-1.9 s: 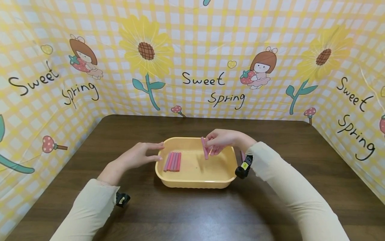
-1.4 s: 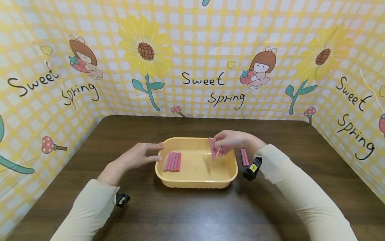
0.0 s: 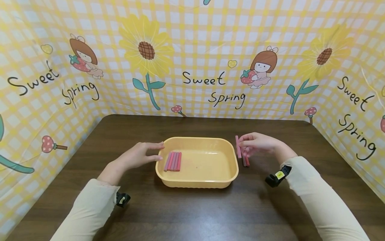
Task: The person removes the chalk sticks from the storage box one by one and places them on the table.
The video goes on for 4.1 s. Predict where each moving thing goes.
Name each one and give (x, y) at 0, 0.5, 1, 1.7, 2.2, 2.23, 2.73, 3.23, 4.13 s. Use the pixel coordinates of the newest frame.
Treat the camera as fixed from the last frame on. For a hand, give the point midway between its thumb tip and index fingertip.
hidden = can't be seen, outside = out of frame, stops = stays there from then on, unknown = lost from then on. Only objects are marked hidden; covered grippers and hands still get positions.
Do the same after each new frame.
dusty pink chalk stick: (238, 147) (247, 149) (251, 153) (250, 156) stops
right hand: (231, 146) (240, 148) (245, 152) (243, 155) (242, 156) (242, 156) (242, 152) (233, 143) (205, 143)

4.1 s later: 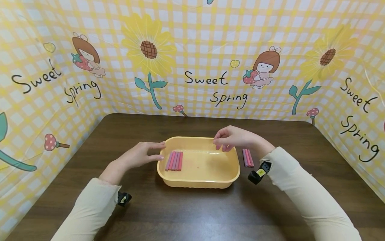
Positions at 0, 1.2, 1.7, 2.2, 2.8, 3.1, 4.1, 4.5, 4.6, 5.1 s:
coral pink chalk stick: (180, 161) (180, 161) (180, 161) (180, 161) (181, 161) (181, 161) (187, 152) (191, 151) (192, 150) (200, 148)
right hand: (207, 143) (185, 151) (181, 157) (177, 159) (176, 160) (177, 160) (181, 150) (184, 149) (185, 149) (194, 147)

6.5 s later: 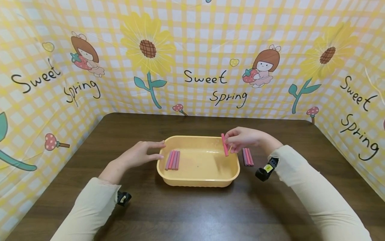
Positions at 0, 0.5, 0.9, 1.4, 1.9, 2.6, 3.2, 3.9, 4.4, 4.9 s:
coral pink chalk stick: (225, 145) (236, 145) (244, 146) (252, 149) (256, 154) (254, 156) stops
right hand: (218, 143) (229, 144) (237, 145) (245, 148) (248, 152) (246, 154) (246, 154) (235, 141) (221, 139) (207, 140)

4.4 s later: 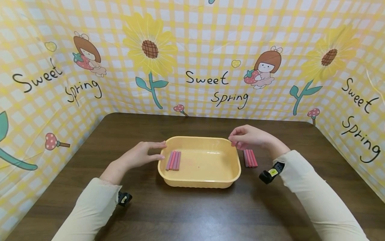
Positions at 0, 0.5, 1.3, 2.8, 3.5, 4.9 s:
mauve pink chalk stick: (179, 161) (179, 161) (179, 161) (179, 161) (179, 161) (187, 155)
right hand: (223, 140) (209, 141) (191, 146) (176, 158) (175, 159) (180, 153)

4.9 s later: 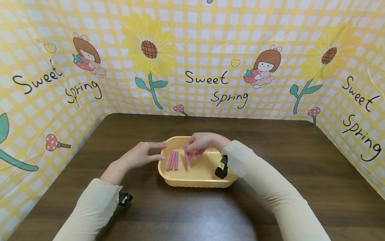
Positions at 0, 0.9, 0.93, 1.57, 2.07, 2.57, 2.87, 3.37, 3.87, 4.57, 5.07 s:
mauve pink chalk stick: (186, 155) (199, 150) (199, 150) (211, 147) (226, 146) (241, 147) (250, 148) (258, 154) (259, 156) stops
right hand: (180, 153) (192, 147) (193, 147) (204, 145) (218, 145) (233, 146) (243, 147) (250, 151) (250, 154) (248, 150) (230, 141)

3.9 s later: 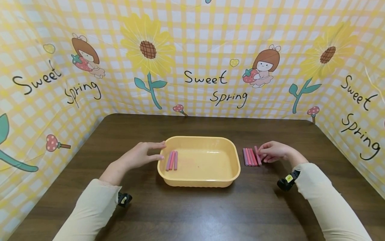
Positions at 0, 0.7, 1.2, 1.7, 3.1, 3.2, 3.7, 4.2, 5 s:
right hand: (250, 154) (248, 149) (229, 141) (209, 141) (177, 155) (176, 156) (172, 159) (172, 160) (174, 156)

